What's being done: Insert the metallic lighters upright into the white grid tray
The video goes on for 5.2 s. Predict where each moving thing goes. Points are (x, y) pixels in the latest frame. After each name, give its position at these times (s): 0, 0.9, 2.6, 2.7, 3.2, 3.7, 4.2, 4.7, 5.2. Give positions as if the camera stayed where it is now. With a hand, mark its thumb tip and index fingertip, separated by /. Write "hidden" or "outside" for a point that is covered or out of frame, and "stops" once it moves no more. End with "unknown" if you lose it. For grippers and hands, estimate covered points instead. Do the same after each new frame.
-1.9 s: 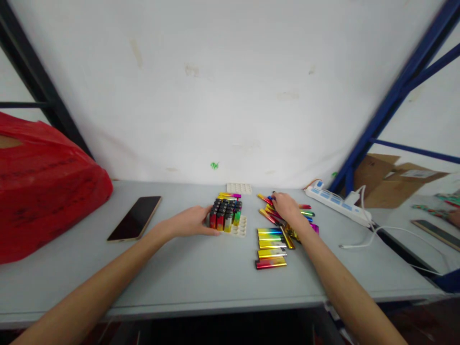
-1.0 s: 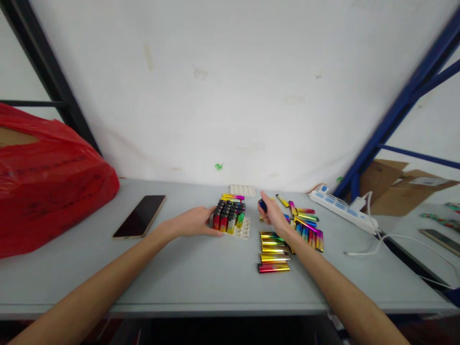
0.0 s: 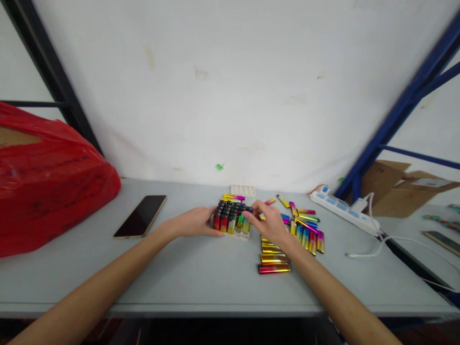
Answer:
white grid tray: (233, 228) (232, 228) (213, 226) (213, 226) (228, 223) (230, 223) (231, 223) (231, 222) hidden
blue-gold metallic lighter: (249, 211) (242, 221) (218, 220) (218, 221) (235, 216) (236, 217) (238, 217) (238, 217) hidden
blue-gold metallic lighter: hidden hidden (253, 214) (253, 213) (256, 202) (260, 199) (260, 205) (258, 206) (247, 210)
left hand: (223, 236)/(222, 219) (223, 236)/(221, 218) (198, 234)/(204, 215) (198, 234)/(203, 216) (218, 232)/(214, 215) unknown
right hand: (243, 213)/(251, 217) (236, 224)/(247, 225) (257, 218)/(252, 215) (257, 216)/(253, 212) (257, 197)/(254, 201) (254, 196)/(255, 207) (250, 201)/(256, 214) (249, 202)/(254, 212) (240, 213)/(250, 221)

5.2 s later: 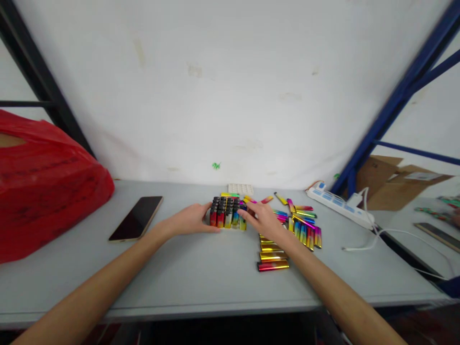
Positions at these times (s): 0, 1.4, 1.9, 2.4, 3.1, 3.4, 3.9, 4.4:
white grid tray: hidden (228, 222) (224, 226) (225, 222) (224, 223) (225, 223) (223, 223) (207, 219)
blue-gold metallic lighter: (245, 209) (235, 220) (227, 224) (228, 220) (227, 220) (228, 221) (227, 222) (209, 218)
silver-gold metallic lighter: hidden (250, 204) (250, 201) (256, 195) (252, 201) (250, 205) (240, 210) (223, 206)
right hand: (238, 211)/(249, 220) (253, 209)/(258, 207) (251, 197)/(253, 198) (252, 194)/(253, 201) (247, 200)/(250, 210) (242, 204)/(249, 215) (238, 213)/(242, 214) (226, 208)/(221, 195)

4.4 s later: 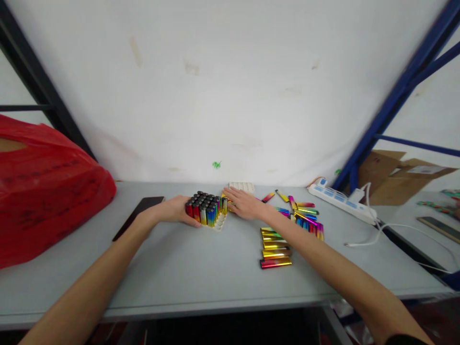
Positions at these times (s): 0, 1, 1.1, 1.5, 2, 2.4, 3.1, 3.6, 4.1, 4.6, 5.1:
white grid tray: (209, 218) (224, 216) stops
blue-gold metallic lighter: (211, 218) (230, 214) stops
silver-gold metallic lighter: (224, 205) (240, 203) (239, 203) (237, 203) (238, 203) (238, 204) (238, 203) (238, 200) hidden hidden hidden
blue-gold metallic lighter: hidden hidden hidden (259, 205) (262, 202) (261, 200) (254, 201) (243, 204) (238, 207) stops
red-gold metallic lighter: hidden hidden hidden hidden hidden hidden hidden hidden hidden (261, 203) (256, 193)
green-gold metallic lighter: (240, 195) (255, 199) (255, 199) hidden hidden hidden hidden (256, 201) stops
left hand: (199, 226)/(201, 212) (219, 224)/(208, 217) stops
right hand: (227, 207)/(222, 194) (256, 213)/(256, 209) (257, 214)/(259, 211) (257, 211)/(256, 208) (260, 191)/(258, 198) (251, 196)/(259, 209) (248, 201)/(252, 210) (239, 207)/(244, 210) (258, 199)/(256, 199) (257, 206)/(257, 202) (259, 195)/(259, 195)

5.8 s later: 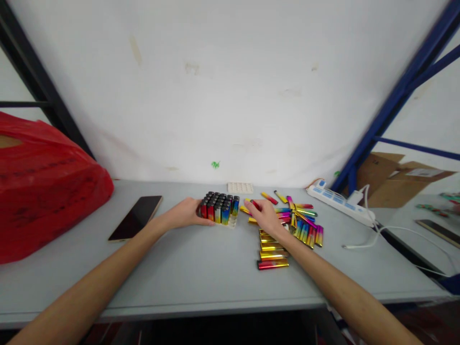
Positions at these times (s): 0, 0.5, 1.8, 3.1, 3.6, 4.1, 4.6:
red-gold metallic lighter: (256, 205) (251, 206) (235, 210) stops
silver-gold metallic lighter: hidden hidden hidden (262, 191) (251, 206) stops
right hand: (244, 201)/(256, 214) (242, 204)/(247, 214) (257, 197)/(257, 201) (256, 192)/(259, 196) (243, 204)/(255, 218) (243, 207)/(255, 218) (241, 206)/(249, 215)

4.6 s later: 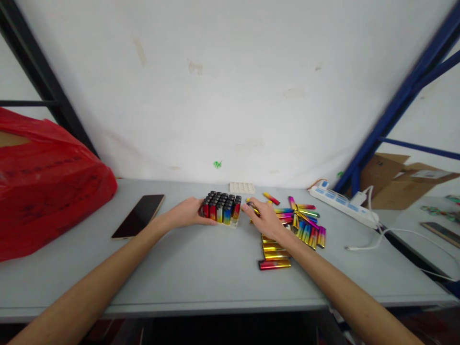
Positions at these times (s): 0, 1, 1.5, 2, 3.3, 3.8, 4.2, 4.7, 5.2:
silver-gold metallic lighter: (253, 208) (237, 211) (236, 213) (235, 213) (236, 215) (235, 213) (235, 213) hidden hidden
magenta-gold metallic lighter: hidden hidden (268, 207) (268, 207) (252, 192) (254, 211) (247, 210) (237, 216) (235, 217)
right hand: (243, 206)/(251, 215) (232, 217)/(240, 215) unknown

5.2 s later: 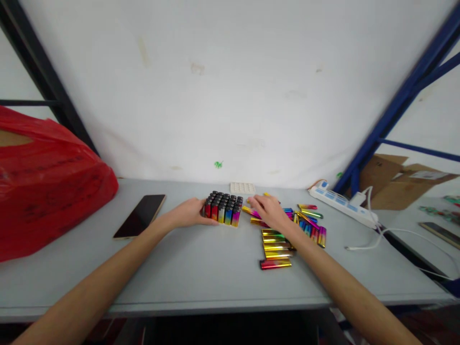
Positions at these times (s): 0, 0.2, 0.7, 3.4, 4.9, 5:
white grid tray: (224, 217) (223, 216) (214, 202) (226, 197) stops
white grid tray: (242, 188) (242, 188) (245, 198) (231, 229) (240, 221) (240, 221)
blue-gold metallic lighter: (229, 216) (229, 216) (221, 199) (232, 192) stops
magenta-gold metallic lighter: (236, 218) (236, 218) hidden (238, 192) stops
magenta-gold metallic lighter: (262, 223) (262, 223) (262, 223) (262, 223) (259, 200) (259, 201)
left hand: (218, 224)/(212, 212) (218, 224)/(211, 212) (213, 209)/(201, 204) (221, 244)/(225, 218) (228, 234)/(225, 214) (228, 234)/(225, 214)
right hand: (247, 201)/(252, 209) (252, 194)/(250, 191) (257, 211)/(254, 206) unknown

